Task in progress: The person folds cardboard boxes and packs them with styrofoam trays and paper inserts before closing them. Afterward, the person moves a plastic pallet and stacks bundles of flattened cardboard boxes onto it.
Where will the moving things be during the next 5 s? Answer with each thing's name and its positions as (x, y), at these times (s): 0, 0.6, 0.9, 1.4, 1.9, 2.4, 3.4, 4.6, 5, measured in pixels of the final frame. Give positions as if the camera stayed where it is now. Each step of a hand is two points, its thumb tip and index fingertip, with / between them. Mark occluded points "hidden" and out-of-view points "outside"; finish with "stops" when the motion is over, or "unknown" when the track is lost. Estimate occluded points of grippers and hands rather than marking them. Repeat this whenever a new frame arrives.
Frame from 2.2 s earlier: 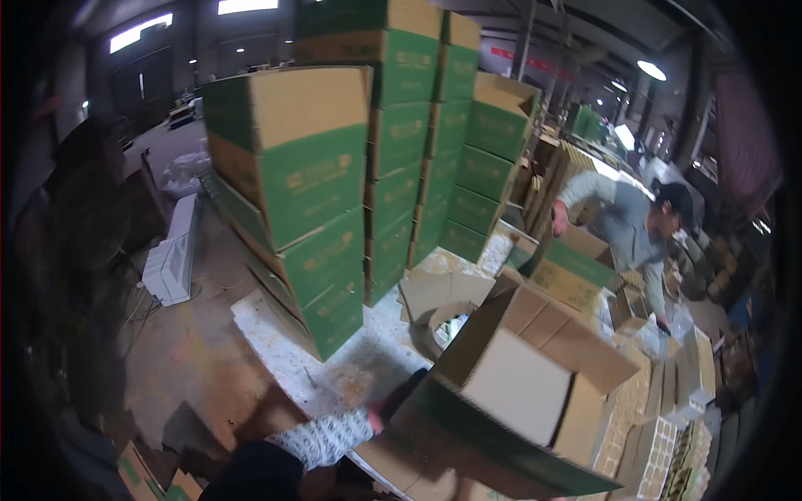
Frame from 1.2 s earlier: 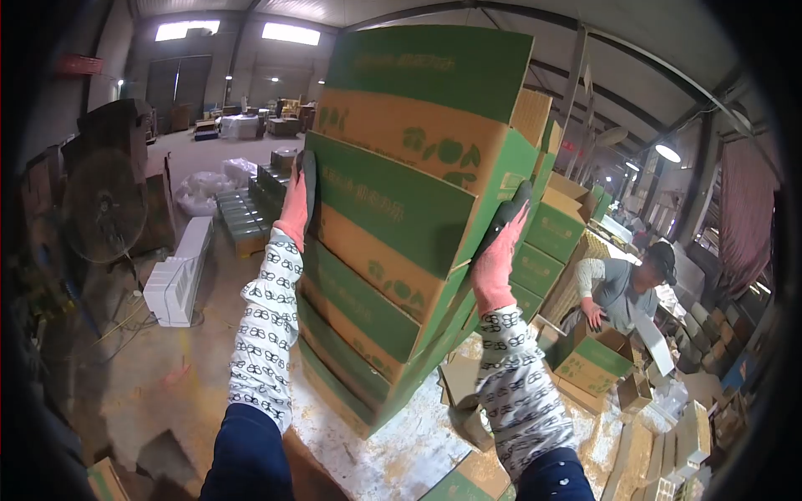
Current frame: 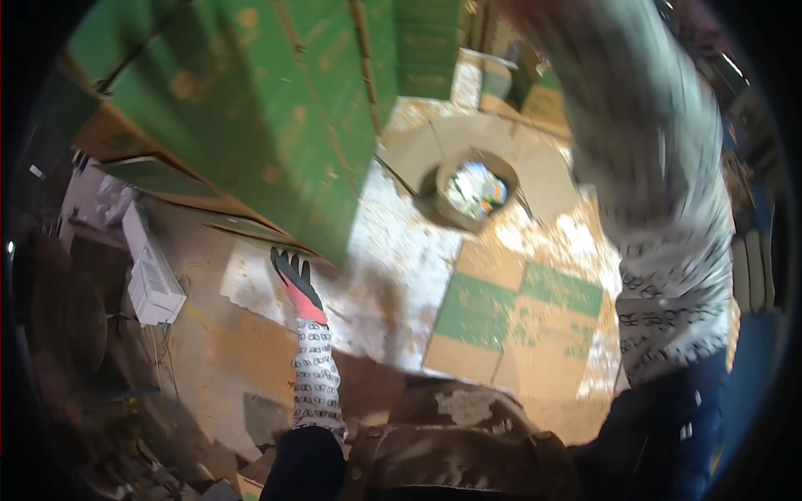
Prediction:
green and brown cardboard box: (516, 326) (569, 341) (624, 367) (635, 375) (639, 354) (613, 363) (637, 329) (632, 335) (658, 323)
white foam tray with husks: hidden (686, 287) (686, 287) (686, 287) (686, 287) (686, 287) (683, 297) (566, 322) (572, 327)
white foam tray with husks: hidden hidden hidden hidden hidden hidden hidden (706, 301) (689, 293)
left hand: (291, 268)/(284, 259) (500, 392)/(501, 345) (542, 428)/(543, 387) (560, 392)/(567, 361) (527, 364)/(547, 304) (490, 327)/(487, 298) (535, 299)/(535, 268) (546, 315)/(545, 287) (576, 341)/(584, 318)
right hand: (312, 192)/(219, 35) (650, 377)/(650, 371) (680, 326)/(686, 315) (673, 346)/(686, 332) (596, 326)/(589, 310) (628, 352)/(636, 350) (679, 335)/(687, 330) (611, 360)/(628, 341) (678, 330)/(685, 336)

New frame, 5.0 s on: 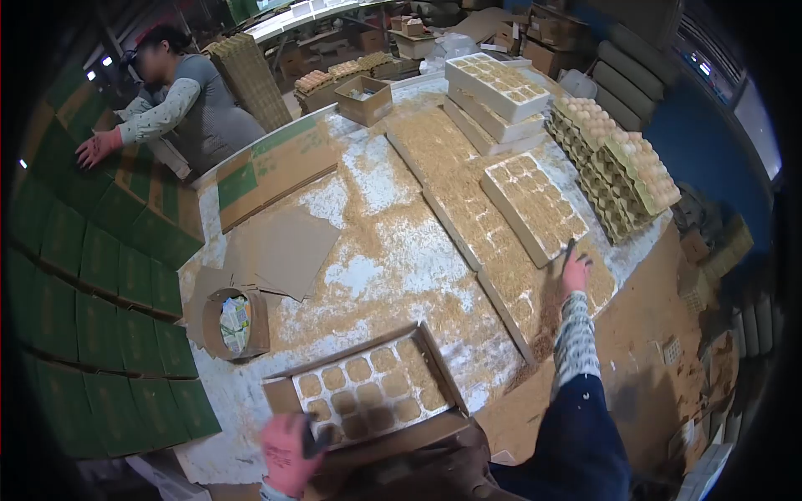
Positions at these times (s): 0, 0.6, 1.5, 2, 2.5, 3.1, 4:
green and brown cardboard box: (366, 398) (348, 409) (296, 441) (276, 422) (276, 422) (328, 429) (322, 427)
white foam tray with husks: (535, 207) (511, 220) (347, 411) (320, 415) (320, 415) (320, 415) hidden
brown cardboard insert sheet: (297, 253) (297, 253) (297, 253) (285, 243) (303, 257) (364, 410) hidden
small colorful packet: hidden hidden hidden (231, 313) (241, 368) hidden hidden
left hand: (319, 440)/(309, 418) (303, 424)/(279, 396) (261, 438)/(243, 412) (243, 328)/(235, 314) (239, 369)/(231, 356) (278, 453)/(248, 435) outside/(303, 495)
right hand: (560, 251)/(578, 244) (558, 277)/(564, 253) (404, 402)/(401, 372) (281, 290)/(287, 252) (293, 281)/(287, 250) (392, 437)/(386, 391) (377, 403)/(381, 395)

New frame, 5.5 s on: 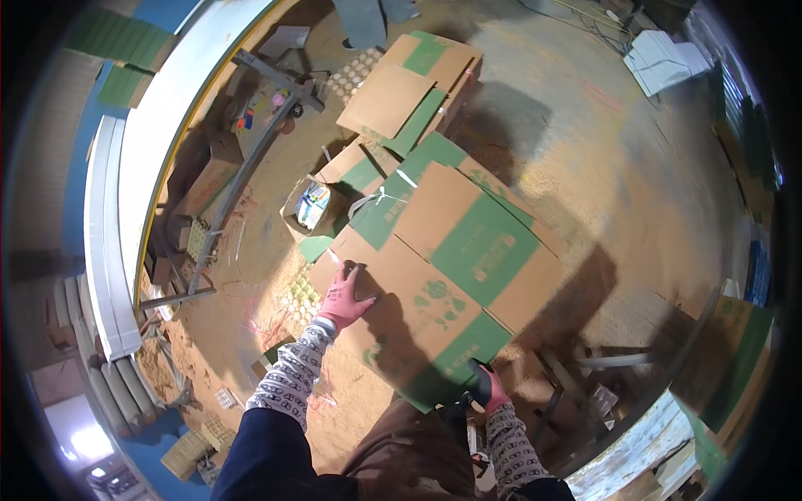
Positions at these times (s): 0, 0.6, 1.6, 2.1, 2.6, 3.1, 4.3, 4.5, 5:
bunch of flattened cardboard boxes: (445, 282) (560, 363) outside outside outside outside outside hidden hidden
green and brown cardboard box: hidden (416, 247) (416, 247) (416, 247) (421, 270) (551, 495) outside outside outside
left hand: (373, 293)/(357, 263) (479, 373)/(482, 358) (457, 401)/(438, 383) (385, 344)/(379, 336) (350, 355)/(358, 344) (466, 445)/(471, 430) outside unknown
right hand: (470, 363)/(465, 360) (585, 485)/(599, 474) outside (551, 427)/(564, 412) (533, 274)/(543, 263) outside outside unknown

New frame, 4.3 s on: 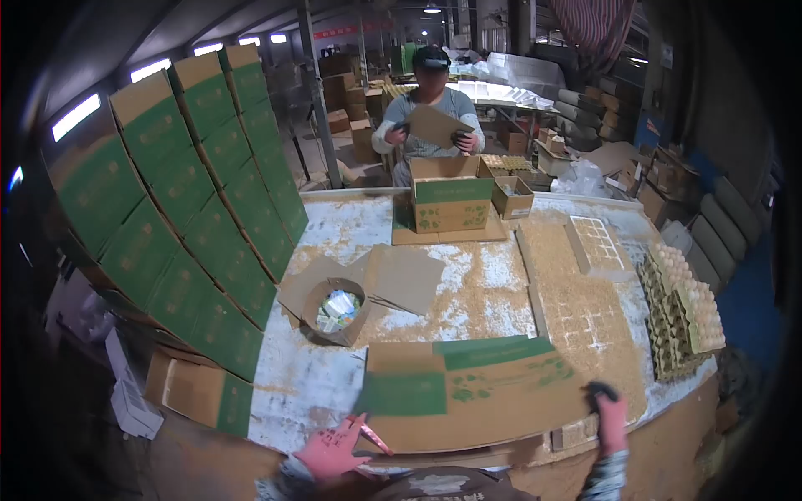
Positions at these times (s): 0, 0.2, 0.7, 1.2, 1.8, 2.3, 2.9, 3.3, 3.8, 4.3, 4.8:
green and brown cardboard box: (476, 401) (515, 410) (465, 381) (460, 388) (411, 371) (427, 398) (443, 400) (439, 443) (465, 399) stops
white foam tray with husks: hidden hidden hidden hidden (606, 404) (602, 402) (574, 350) (491, 387) (471, 401) (476, 405) (476, 405)
white foam tray with husks: hidden hidden hidden hidden hidden hidden hidden (620, 385) (620, 385) (611, 388) (622, 368)
left hand: (372, 459)/(360, 423) (409, 496)/(423, 460) (409, 406)/(408, 377) (409, 406)/(383, 349) (301, 374)/(312, 370) (359, 364)/(349, 358) (383, 360)/(382, 357) (395, 375)/(398, 364) (402, 389)/(399, 374) stops
right hand: (595, 391)/(594, 380) (608, 322)/(620, 303) (522, 379)/(519, 361) (533, 282)/(523, 272) (518, 440)/(524, 420) (579, 427)/(591, 440) (610, 429)/(621, 405) (555, 413)/(555, 380) (539, 413)/(545, 389) (630, 414)/(641, 421) (650, 416)/(649, 405)

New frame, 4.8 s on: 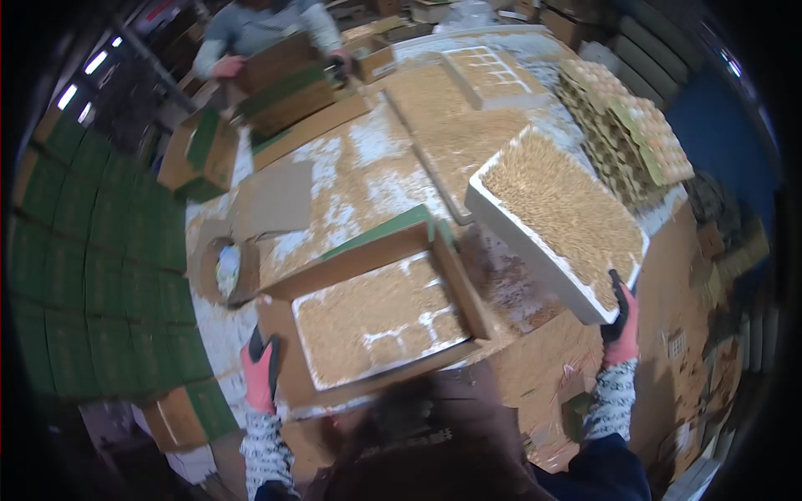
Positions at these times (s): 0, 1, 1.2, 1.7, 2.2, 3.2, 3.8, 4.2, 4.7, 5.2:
green and brown cardboard box: (188, 416) (188, 416) (188, 416) (188, 416) (188, 416) (184, 416) (215, 405) (215, 405) (215, 405) (205, 387)
green and brown cardboard box: (372, 316) (372, 333) (378, 346) (378, 346) (378, 346) (378, 346) (344, 336) (363, 323) (352, 310) (259, 355)
white foam tray with husks: (558, 223) (324, 344) (324, 344) (324, 344) (324, 344) (324, 344) (324, 344) hidden hidden hidden
brown cardboard insert sheet: (276, 198) (276, 198) (276, 198) (277, 212) (253, 313) (179, 415) stops
small colorful packet: hidden hidden (201, 274) (219, 275) hidden hidden hidden hidden hidden hidden
left hand: (274, 339)/(271, 326) (245, 368)/(238, 346) (211, 287)/(205, 282) (217, 277)/(211, 273) (256, 389)/(247, 358) (203, 419)/(191, 413) (258, 402)/(248, 380) (291, 381)/(269, 365) (275, 406)/(279, 383) (192, 434)/(200, 424)
right hand: (617, 286)/(613, 268) (369, 330)/(370, 295) (262, 230)/(265, 197) (294, 231)/(288, 219) (330, 277)/(344, 206) (379, 324)/(351, 287) (409, 304)/(395, 278) (411, 298)/(417, 300) (390, 355)/(391, 346) (296, 387)/(302, 377)

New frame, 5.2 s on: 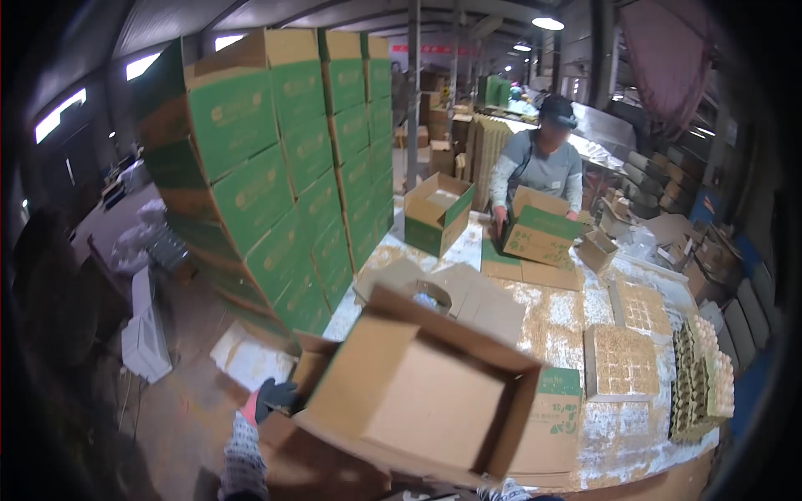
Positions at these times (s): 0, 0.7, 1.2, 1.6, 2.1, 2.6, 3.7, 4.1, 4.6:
green and brown cardboard box: (420, 388) (321, 367) (342, 372) (355, 377) stops
green and brown cardboard box: (549, 420) (549, 420) (549, 420) (554, 393) (598, 416) (621, 386) (676, 343) (622, 361) (656, 296)
white foam tray with husks: (604, 363) (604, 363) (604, 363) (604, 363) (604, 363) (604, 363) (604, 363) (605, 362) (618, 349)
left hand: (273, 383)/(289, 384) (250, 392)/(265, 383) (264, 381)/(253, 373) (452, 453)/(436, 423) (508, 497)/(511, 456) (539, 418)/(528, 390) (477, 388)/(469, 387) (484, 380)/(478, 367) (490, 384)/(481, 369)
right hand: (447, 430)/(446, 426) (402, 396)/(411, 400) (418, 431)/(408, 417) (575, 448)/(582, 444) (677, 381)/(670, 370) (614, 400)/(621, 381) (572, 449)/(575, 435) (602, 387)/(594, 396) (621, 370)/(626, 380)

